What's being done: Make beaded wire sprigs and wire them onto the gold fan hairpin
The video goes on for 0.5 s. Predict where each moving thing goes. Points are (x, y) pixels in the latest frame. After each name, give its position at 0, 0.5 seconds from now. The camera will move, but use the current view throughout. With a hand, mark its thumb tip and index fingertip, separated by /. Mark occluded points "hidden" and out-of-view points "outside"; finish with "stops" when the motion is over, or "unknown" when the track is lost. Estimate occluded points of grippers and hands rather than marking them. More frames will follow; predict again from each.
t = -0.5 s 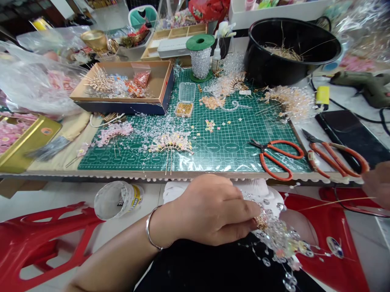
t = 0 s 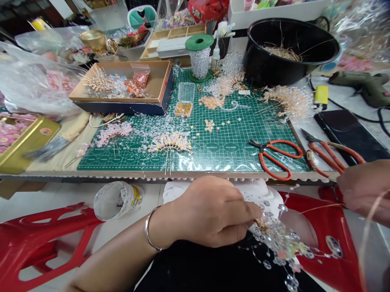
beaded gold fan hairpin: (276, 235) (264, 228)
left hand: (252, 226)/(259, 217) (244, 216)/(242, 225)

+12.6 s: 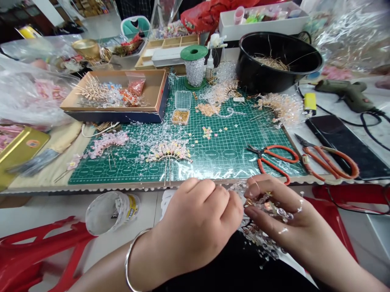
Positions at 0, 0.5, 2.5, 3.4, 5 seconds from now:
beaded gold fan hairpin: (262, 216) (271, 208) (266, 190) (279, 191) (253, 172)
left hand: (226, 201)/(233, 200) (229, 214)/(227, 223) unknown
right hand: (247, 206)/(251, 202) (259, 195)/(264, 189) (257, 190)/(268, 186) (270, 195)/(280, 188) (254, 208)/(248, 198)

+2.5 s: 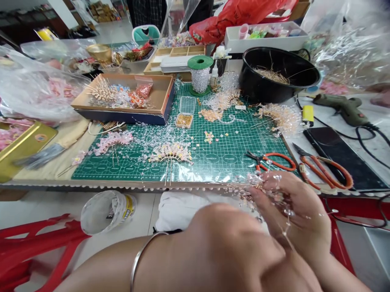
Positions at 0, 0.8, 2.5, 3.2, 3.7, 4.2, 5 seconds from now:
beaded gold fan hairpin: (262, 193) (274, 195) (250, 174) (238, 175) (236, 172) (236, 171) (230, 174)
right hand: (253, 193)/(263, 189) (266, 198)/(275, 191) (249, 207)/(245, 198) (238, 197)/(239, 192) (234, 194)/(241, 190) (243, 200)/(240, 190) (239, 196)/(239, 200)

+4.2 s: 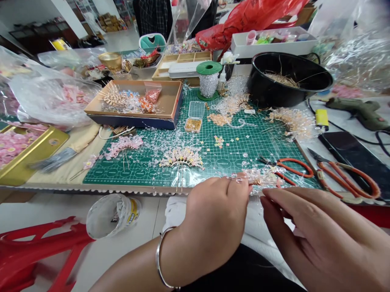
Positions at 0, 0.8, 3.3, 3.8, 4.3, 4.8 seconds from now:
beaded gold fan hairpin: (257, 178) (251, 182) (298, 225) (268, 200) (247, 158) (245, 160)
left hand: (239, 188)/(239, 196) (235, 186)/(238, 180) (285, 232)/(279, 234) (262, 210)/(271, 206) (238, 172)/(243, 165) (242, 176)/(242, 170)
right hand: (267, 210)/(263, 200) (263, 206)/(262, 210) (300, 220)/(264, 194) unknown

